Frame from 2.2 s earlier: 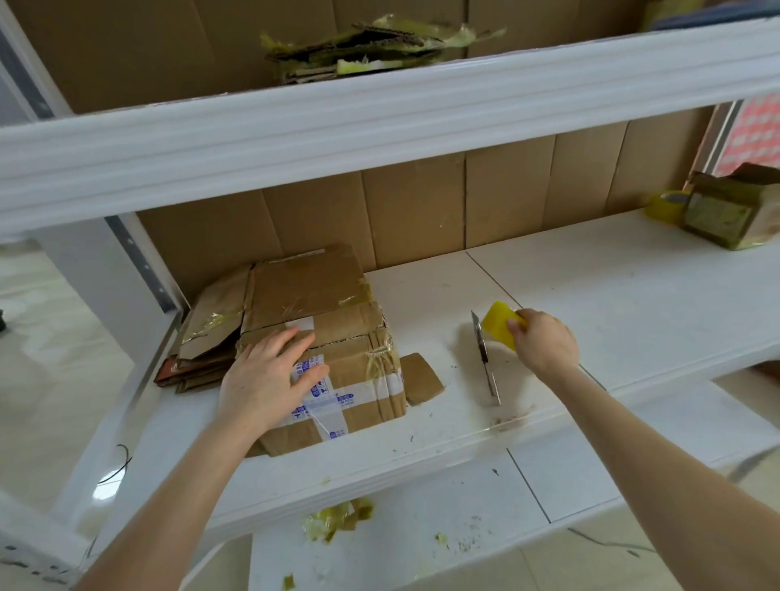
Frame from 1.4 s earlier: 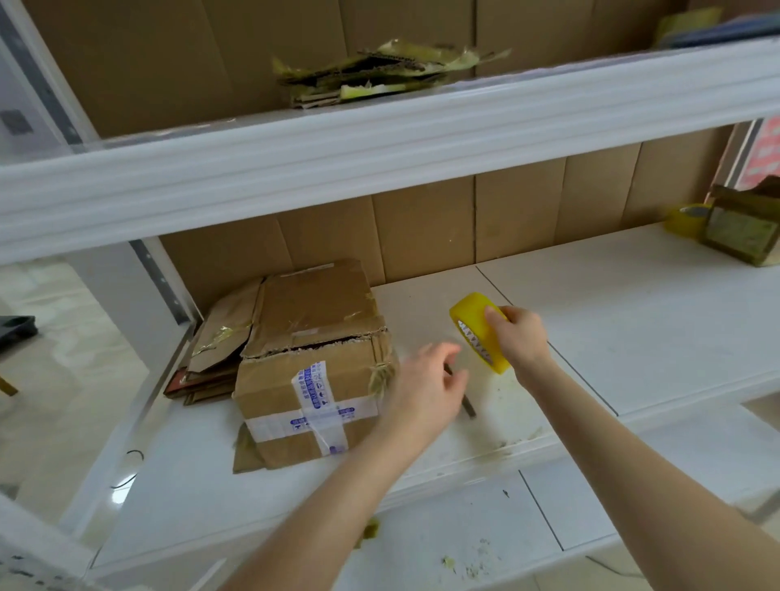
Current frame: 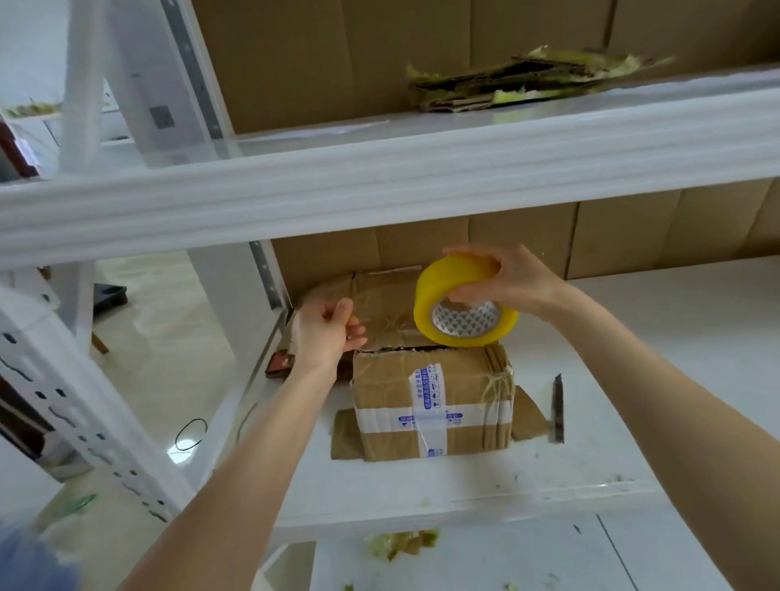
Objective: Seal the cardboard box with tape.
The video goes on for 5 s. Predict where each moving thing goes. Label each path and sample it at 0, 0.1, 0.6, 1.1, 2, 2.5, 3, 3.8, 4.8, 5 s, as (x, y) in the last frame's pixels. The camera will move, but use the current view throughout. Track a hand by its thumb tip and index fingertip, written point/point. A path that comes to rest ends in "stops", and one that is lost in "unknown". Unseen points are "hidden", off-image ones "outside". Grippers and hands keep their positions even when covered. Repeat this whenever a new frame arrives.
small cardboard box: (433, 396) (433, 396) (433, 396) (433, 396) (444, 398) (444, 392) (442, 394) (446, 397) stops
yellow tape roll: (466, 301) (468, 308) (446, 323) (456, 324) (451, 323) (450, 308) (440, 317) (433, 324) (496, 318) (491, 318)
left hand: (341, 300)/(347, 307) (347, 308)/(350, 315) (332, 342)/(339, 358) (337, 365)/(343, 381) (437, 397)/(401, 337) (391, 354)/(358, 330) (333, 366)/(336, 368) (409, 397)/(387, 346) (446, 389)/(423, 339) (443, 392)/(426, 345)
right hand: (445, 293)/(442, 249) (447, 294)/(449, 256) (420, 321)/(407, 277) (423, 314)/(425, 278) (462, 324)/(464, 296) (462, 308)/(456, 275) (453, 315)/(445, 283) (443, 323)/(435, 285) (516, 327)/(503, 302) (513, 325)/(499, 309)

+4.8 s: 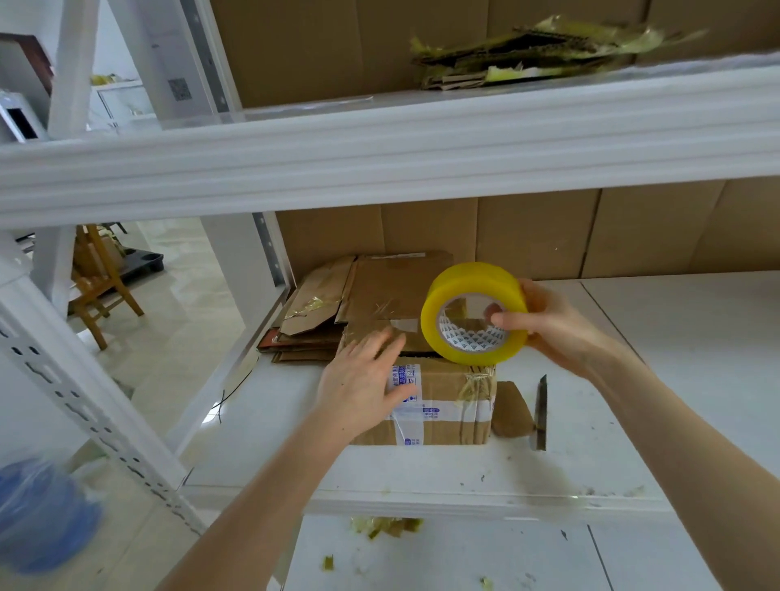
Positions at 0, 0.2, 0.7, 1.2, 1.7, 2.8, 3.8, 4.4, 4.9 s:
yellow tape roll: (474, 313) (469, 313) (470, 314) (548, 341) (543, 353) (534, 368) (531, 360) (528, 353) (534, 359)
slim metal utility knife: (541, 412) (541, 412) (541, 412) (541, 412) (541, 412) (541, 412) (541, 412) (548, 408) (586, 304)
left hand: (417, 381)/(402, 328) (414, 384)/(406, 335) (407, 383)/(400, 331) (408, 382)/(401, 334) (438, 397)/(435, 318) (362, 351)/(333, 336) (483, 385)/(462, 335) (531, 332)/(523, 292) (536, 338)/(539, 321)
right hand: (491, 325)/(486, 297) (487, 323)/(482, 304) (485, 317)/(490, 275) (546, 334)/(534, 289) (547, 351)/(541, 308) (541, 368)/(540, 321) (528, 354)/(528, 309) (528, 426)/(569, 437) (596, 343)/(597, 358)

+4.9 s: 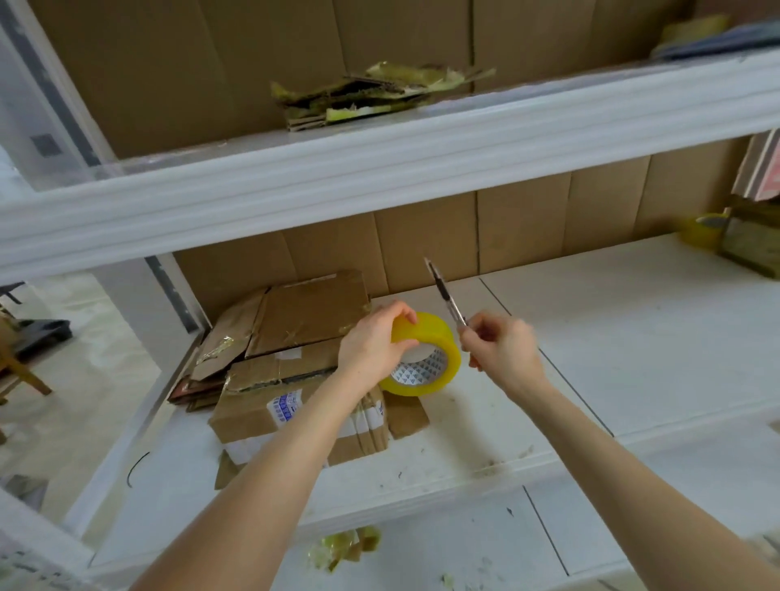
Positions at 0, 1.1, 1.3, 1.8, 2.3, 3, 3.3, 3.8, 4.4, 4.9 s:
yellow tape roll: (419, 355) (419, 375) (423, 379) (424, 368) (450, 382) (457, 399) (459, 397) (455, 386) (415, 380) (407, 386)
slim metal utility knife: (447, 299) (358, 313) (327, 315) (310, 326) (310, 324) (377, 373) (381, 375) (372, 370) (183, 389) (186, 425)
left hand: (419, 335)/(417, 320) (369, 317)/(381, 330) (345, 337)/(346, 352) (320, 346)/(316, 359) (322, 346)/(315, 357) (367, 389)/(366, 360) (364, 398)/(370, 368) (355, 406)/(363, 362) (168, 407)/(174, 400) (195, 391)/(204, 386)
right hand: (464, 330)/(465, 343) (412, 339)/(416, 338) (405, 340)/(426, 358) (389, 341)/(402, 345) (411, 352)/(419, 337) (423, 354)/(422, 360) (423, 353)/(421, 360) (424, 339)/(422, 351) (410, 327)/(412, 335) (409, 331)/(410, 336)

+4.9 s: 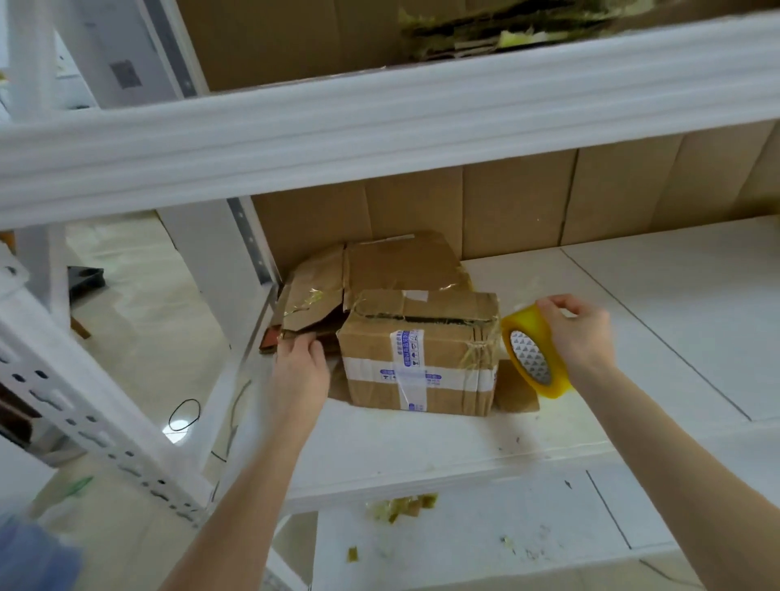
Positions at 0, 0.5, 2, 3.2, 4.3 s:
small cardboard box: (420, 353) (452, 361) (441, 362) (453, 355) (460, 369)
yellow tape roll: (535, 352) (550, 341) (558, 349) (566, 315) (538, 337)
slim metal utility knife: (298, 373) (294, 404) stops
left hand: (309, 340)/(311, 336) (392, 329)/(369, 321) (527, 363)/(500, 287) (487, 354)/(478, 321) (416, 339)/(350, 323)
right hand: (541, 295)/(540, 300) (558, 282)/(552, 288) (555, 290)/(552, 298) (562, 274)/(556, 278) (507, 289)/(508, 299)

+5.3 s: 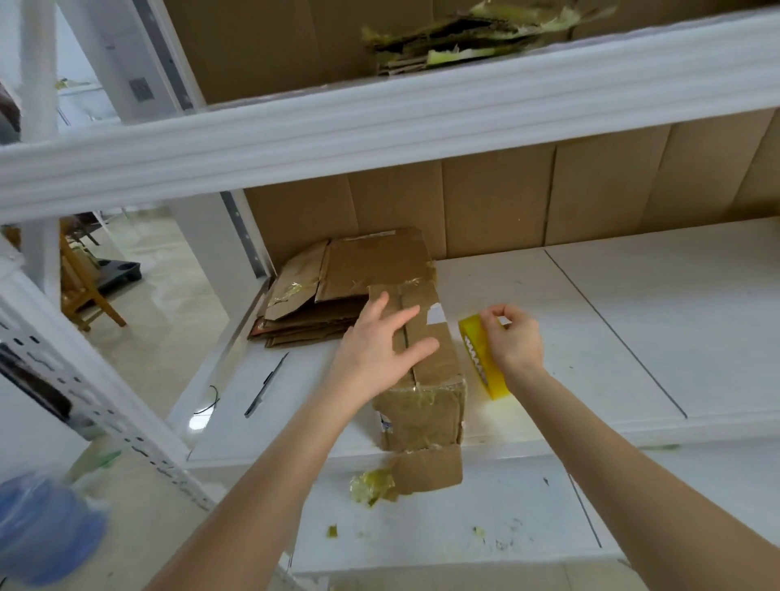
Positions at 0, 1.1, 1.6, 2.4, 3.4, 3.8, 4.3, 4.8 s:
small cardboard box: (417, 366) (502, 317) (500, 311) stops
yellow tape roll: (484, 356) (605, 324) (607, 365) (588, 357) (602, 331) (610, 362) (619, 378) (596, 324)
left hand: (435, 338)/(415, 299) (515, 326)/(501, 297) (564, 296)/(529, 269) (489, 293)/(497, 303) (437, 307)/(447, 310) (434, 312)/(440, 310) (446, 310)/(451, 310) (437, 317)/(444, 313)
right hand: (486, 309)/(484, 320) (605, 272)/(602, 283) (568, 305)/(581, 324) (623, 348)/(601, 357) (582, 315)/(581, 303) (576, 321)/(570, 316) (595, 356)/(583, 343) (584, 305)/(572, 290)

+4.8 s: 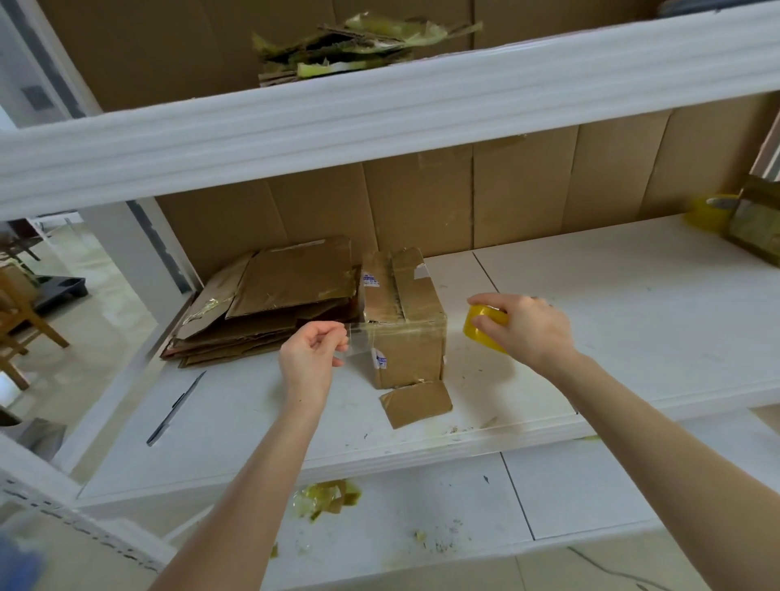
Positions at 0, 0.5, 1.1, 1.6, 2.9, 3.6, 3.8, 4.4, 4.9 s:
small cardboard box: (403, 320) (403, 320) (392, 316) (391, 311) (384, 318) (386, 319) (386, 319) (383, 308) (376, 313)
yellow tape roll: (489, 328) (464, 318) (466, 335) (466, 342) (468, 330) (457, 353) (455, 353) (468, 357) (479, 351)
slim metal utility knife: (175, 409) (175, 409) (175, 409) (175, 409) (175, 409) (165, 412) (180, 395) (401, 305) (416, 301)
left hand: (335, 330)/(341, 325) (350, 316)/(353, 312) (346, 320)/(317, 285) (312, 323)/(310, 292) (375, 345)/(400, 315) (204, 396)/(199, 381) (172, 417)/(173, 407) (396, 318)/(394, 308) (404, 315)/(402, 315)
right hand: (476, 310)/(467, 296) (453, 302)/(446, 293) (441, 316)/(439, 299) (447, 321)/(446, 300) (450, 317)/(452, 301) (437, 313)/(438, 321) (437, 312)/(435, 318) (442, 317)/(448, 320) (451, 328)/(452, 312)

